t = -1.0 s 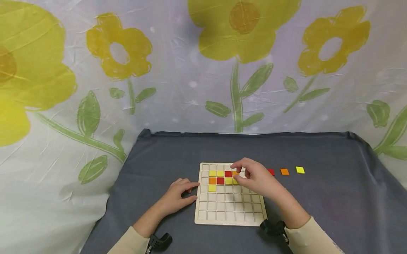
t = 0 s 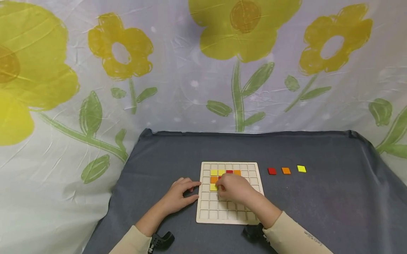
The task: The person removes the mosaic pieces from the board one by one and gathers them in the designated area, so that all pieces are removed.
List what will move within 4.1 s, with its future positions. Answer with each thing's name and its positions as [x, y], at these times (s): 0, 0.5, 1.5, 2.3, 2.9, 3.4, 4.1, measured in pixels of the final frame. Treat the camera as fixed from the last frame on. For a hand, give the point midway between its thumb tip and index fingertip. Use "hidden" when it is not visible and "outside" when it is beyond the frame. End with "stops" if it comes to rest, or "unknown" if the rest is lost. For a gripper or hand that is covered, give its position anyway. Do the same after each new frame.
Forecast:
yellow square mosaic tile: [214, 188] [214, 187] [212, 187] [221, 178] [241, 165] [256, 158] [272, 153]
right hand: [215, 190] [212, 188] [211, 187] [220, 179] [239, 166] [253, 159] [270, 155]

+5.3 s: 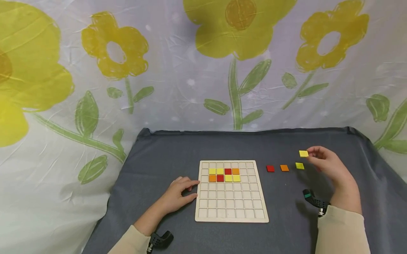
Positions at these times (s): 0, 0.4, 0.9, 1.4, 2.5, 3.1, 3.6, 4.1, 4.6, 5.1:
yellow square mosaic tile: [303, 153] [314, 161] [316, 164] [315, 163] hidden hidden [315, 164] stops
right hand: [298, 154] [308, 162] [314, 165] [315, 164] [285, 148] [271, 148] [260, 150] [249, 155] [239, 163] [235, 174]

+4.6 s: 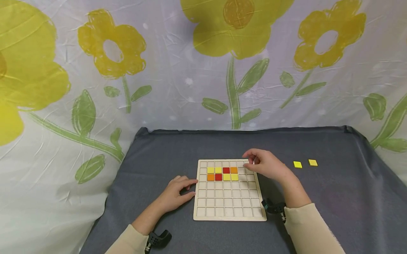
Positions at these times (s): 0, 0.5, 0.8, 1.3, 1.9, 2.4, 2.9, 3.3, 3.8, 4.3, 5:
yellow square mosaic tile: [235, 177] [235, 177] [235, 177] [235, 177] [235, 177] [234, 177] [234, 176] [234, 176] [235, 176] [241, 177] [254, 174]
right hand: [238, 162] [233, 174] [233, 177] [232, 178] [232, 178] [232, 179] [231, 178] [231, 178] [231, 178] [237, 177] [249, 174]

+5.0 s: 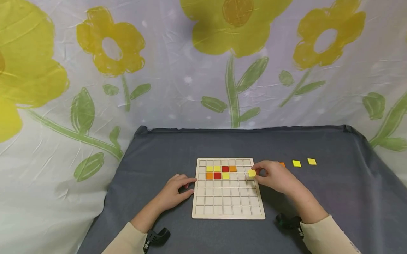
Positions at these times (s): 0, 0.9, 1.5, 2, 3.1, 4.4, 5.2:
yellow square mosaic tile: [252, 173] [269, 166] [271, 177] stops
right hand: [248, 173] [265, 167] [266, 178] [266, 180] [256, 167] [221, 178] [223, 177]

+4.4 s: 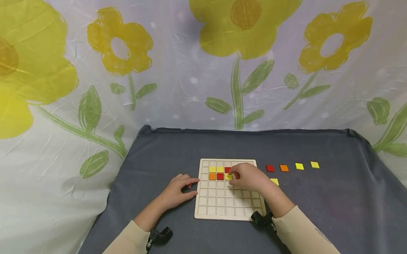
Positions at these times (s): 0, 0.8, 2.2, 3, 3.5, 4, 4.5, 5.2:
yellow square mosaic tile: [228, 177] [228, 177] [228, 176] [231, 174] [245, 177] [260, 175] [276, 170] [290, 174]
right hand: [224, 179] [225, 178] [226, 178] [231, 175] [244, 177] [259, 175] [273, 172] [287, 174]

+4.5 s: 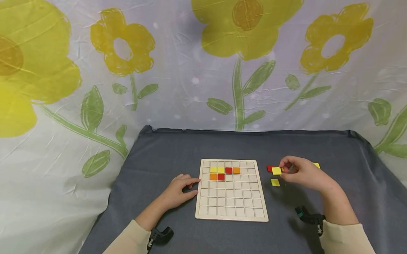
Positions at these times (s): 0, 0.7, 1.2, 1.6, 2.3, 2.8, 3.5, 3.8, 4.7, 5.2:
yellow square mosaic tile: [277, 171] [291, 175] [289, 181] stops
right hand: [274, 172] [288, 174] [285, 180] [285, 181] [285, 177] [273, 166] [249, 162] [238, 162] [218, 172] [219, 177]

